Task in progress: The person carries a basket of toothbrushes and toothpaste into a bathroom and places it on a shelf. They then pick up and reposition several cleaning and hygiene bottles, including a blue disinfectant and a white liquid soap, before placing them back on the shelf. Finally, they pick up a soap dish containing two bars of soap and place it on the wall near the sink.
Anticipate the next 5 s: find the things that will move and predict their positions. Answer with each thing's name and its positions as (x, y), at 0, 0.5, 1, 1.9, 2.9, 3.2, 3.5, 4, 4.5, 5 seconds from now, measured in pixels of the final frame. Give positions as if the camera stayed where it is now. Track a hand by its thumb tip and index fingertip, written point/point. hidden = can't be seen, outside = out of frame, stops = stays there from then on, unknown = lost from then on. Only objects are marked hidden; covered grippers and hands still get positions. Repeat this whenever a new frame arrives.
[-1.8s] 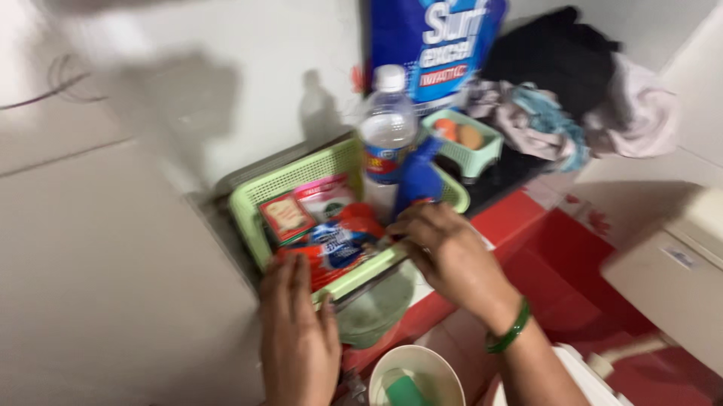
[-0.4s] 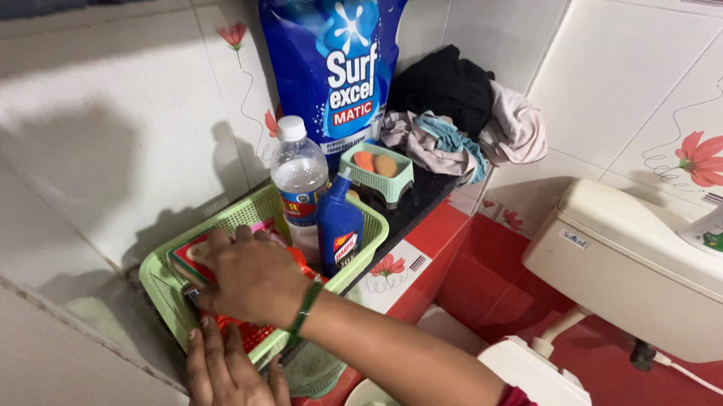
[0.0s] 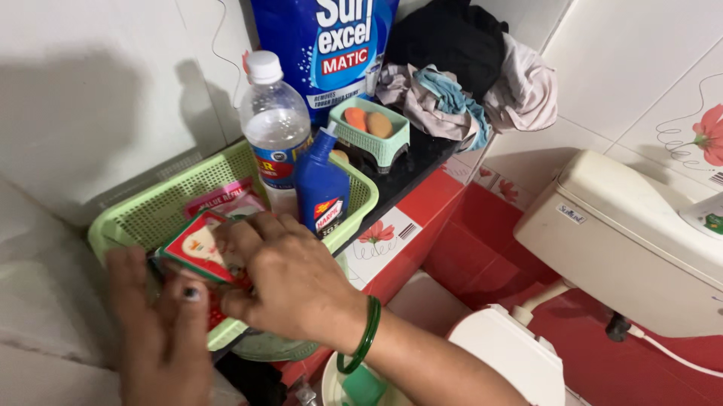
red and green soap box: (203, 248) (228, 271) (214, 208) (206, 238) (191, 245) stops
blue Harpic bottle: (322, 189) (322, 189) (334, 197) (382, 162) (357, 144) (319, 154) (296, 155) (273, 157) (258, 143) (258, 143)
clear bottle of white cleaner: (277, 141) (277, 141) (277, 141) (277, 141) (242, 121) (157, 116) (117, 149) (117, 153) (81, 148) (96, 156)
left hand: (190, 291)/(113, 254) (237, 287)/(206, 232) (222, 212)/(171, 173) (174, 244)/(157, 235) (275, 122)/(189, 87) (202, 103)/(80, 74) (176, 151)/(28, 111) (178, 162)/(38, 122) (163, 164)/outside (183, 161)/(23, 128)
right hand: (228, 303)/(226, 232) (258, 307)/(229, 243) (340, 226)/(342, 157) (375, 179)/(386, 134) (361, 161)/(359, 115) (329, 170)/(326, 128) (311, 170)/(313, 131) (299, 170)/(295, 126) (247, 195)/(250, 187) (239, 207)/(241, 202)

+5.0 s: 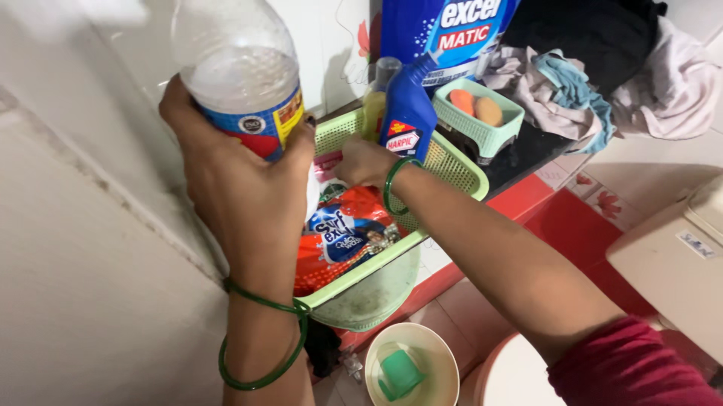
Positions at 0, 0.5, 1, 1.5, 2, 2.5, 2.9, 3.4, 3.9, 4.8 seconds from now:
red and green soap box: (319, 209) (319, 209) (319, 209) (319, 209) (319, 209) (319, 209) (319, 209) (319, 209) (307, 195) (293, 177)
clear bottle of white cleaner: (249, 101) (250, 98) (253, 94) (251, 88) (261, 89) (330, 108) (420, 110) (457, 124) (456, 139) (448, 131)
pink Dettol refill pouch: (328, 178) (330, 167) (329, 162) (334, 128) (335, 120) (328, 126) (322, 131) stops
left hand: (309, 121)/(185, 66) (313, 121)/(192, 67) (309, 120)/(189, 72) (303, 120)/(189, 61) (308, 130)/(202, 67) (368, 132)/(268, 72) (451, 129)/(374, 70) (481, 154)/(416, 103) (321, 134)/(311, 95) (307, 201)/(300, 161)
right hand: (328, 177)/(330, 172) (328, 140)/(332, 152) (329, 150)/(327, 146) (334, 87)/(337, 96) (331, 94)/(347, 75) (427, 182)/(426, 171) (458, 190)/(456, 151) (441, 185)/(444, 145) (419, 177)/(470, 131) (366, 216)/(357, 175)

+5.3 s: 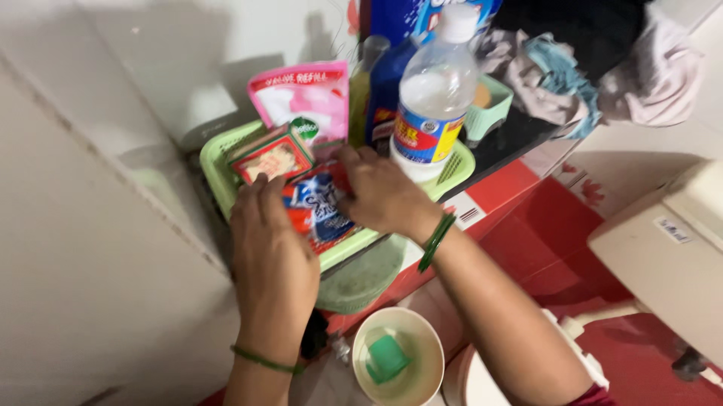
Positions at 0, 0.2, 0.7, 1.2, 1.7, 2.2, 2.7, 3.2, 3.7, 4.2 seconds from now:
red and green soap box: (271, 158) (271, 158) (271, 158) (271, 158) (279, 166) (280, 145) (309, 215) (316, 204) (292, 155) (289, 139)
orange Surf Excel packet: (317, 206) (319, 205) (321, 206) (303, 216) (301, 204) stops
left hand: (289, 230)/(278, 179) (284, 228)/(268, 175) (280, 227)/(261, 174) (285, 233)/(266, 184) (319, 257)/(303, 228) (319, 256)/(304, 225) (303, 226)/(224, 174) (313, 224)/(230, 148) (271, 212)/(227, 151) (287, 221)/(236, 153)
right hand: (346, 201)/(339, 154) (345, 186)/(348, 157) (348, 188)/(349, 181) (340, 196)/(335, 175) (286, 175)/(307, 147) (305, 178)/(304, 134) (336, 244)/(320, 193) (337, 237)/(315, 169) (294, 191)/(310, 144) (285, 186)/(325, 138)

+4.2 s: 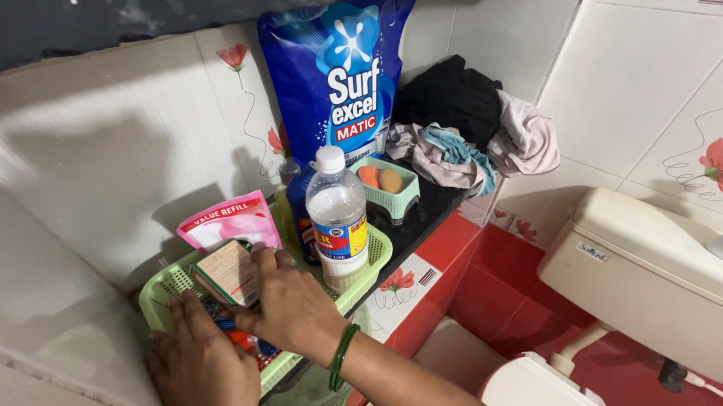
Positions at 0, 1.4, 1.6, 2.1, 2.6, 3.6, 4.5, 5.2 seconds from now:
red and green soap box: (229, 274) (202, 288) (199, 290) (222, 303) (232, 301) (224, 300) (235, 302) (235, 302)
blue Harpic bottle: (299, 212) (299, 212) (299, 212) (299, 212) (299, 212) (299, 212) (332, 228) (223, 253)
clear bottle of white cleaner: (338, 220) (338, 220) (338, 220) (338, 220) (348, 225) (389, 196) (479, 169) (321, 204)
left hand: (242, 345)/(183, 293) (226, 352)/(170, 303) (224, 354)/(170, 305) (226, 355)/(184, 305) (229, 336)/(220, 294) (222, 307)/(215, 307) (348, 221)/(312, 202) (244, 241)/(193, 221)
right hand: (232, 316)/(265, 261) (213, 314)/(223, 264) (226, 309)/(221, 265) (329, 279)/(329, 260) (331, 259)/(370, 194) (362, 228)/(402, 176) (450, 201)/(482, 154) (306, 235)/(334, 182)

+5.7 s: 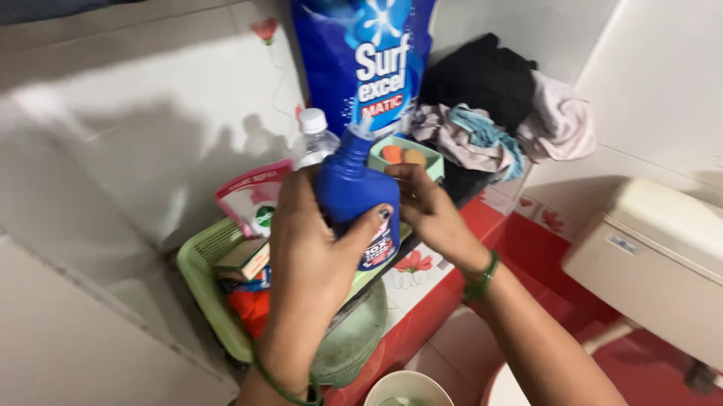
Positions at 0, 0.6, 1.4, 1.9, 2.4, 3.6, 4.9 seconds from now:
light green plastic basket: (277, 271) (277, 271) (295, 266) (294, 266) (293, 264) (253, 227) (261, 240)
blue Harpic bottle: (359, 201) (508, 193) (377, 188) (383, 205) (337, 180) stops
mint green soap dish with two soaps: (407, 160) (407, 160) (407, 160) (407, 160) (407, 160) (407, 160) (427, 151)
dark oval soap dish with orange soap: hidden (388, 184) (388, 184) (388, 184) (388, 184) (388, 184) (373, 185)
left hand: (381, 212)/(336, 176) (481, 246)/(439, 179) (375, 268)/(375, 251) (379, 264)/(379, 245) (374, 266)/(364, 258) (323, 241)/(315, 226) (406, 220)/(392, 193)
right hand: (392, 212)/(385, 169) (485, 233)/(499, 187) (380, 214)/(380, 180) (394, 232)/(392, 186) (392, 250)/(400, 194) (360, 225)/(384, 174) (423, 173)/(453, 139)

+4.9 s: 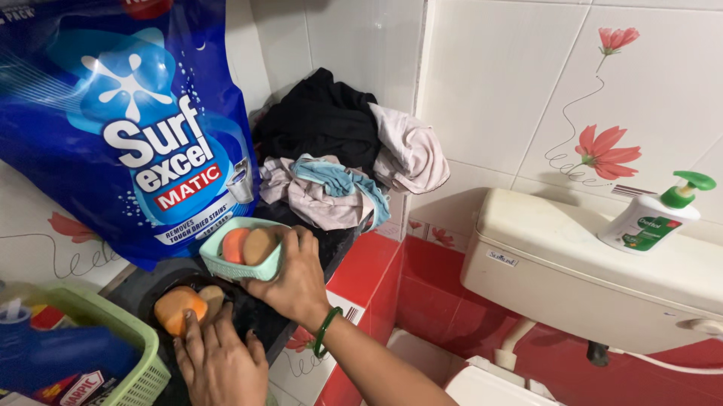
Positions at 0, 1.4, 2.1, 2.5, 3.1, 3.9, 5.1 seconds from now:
mint green soap dish with two soaps: (247, 249) (227, 388) outside outside outside (217, 405) outside
dark oval soap dish with orange soap: (192, 308) (187, 318) (187, 318) (194, 322) (239, 321) (227, 395) outside
black soap dish with blue soap: hidden (267, 271) (285, 255) stops
left hand: (252, 335)/(224, 307) outside/(210, 373) outside outside outside outside/(257, 373) outside
right hand: (246, 282)/(275, 227) (294, 305)/(319, 247) (229, 342)/(246, 267) (208, 351)/(218, 289) (252, 345)/(266, 273) outside/(265, 311) outside/(237, 362)

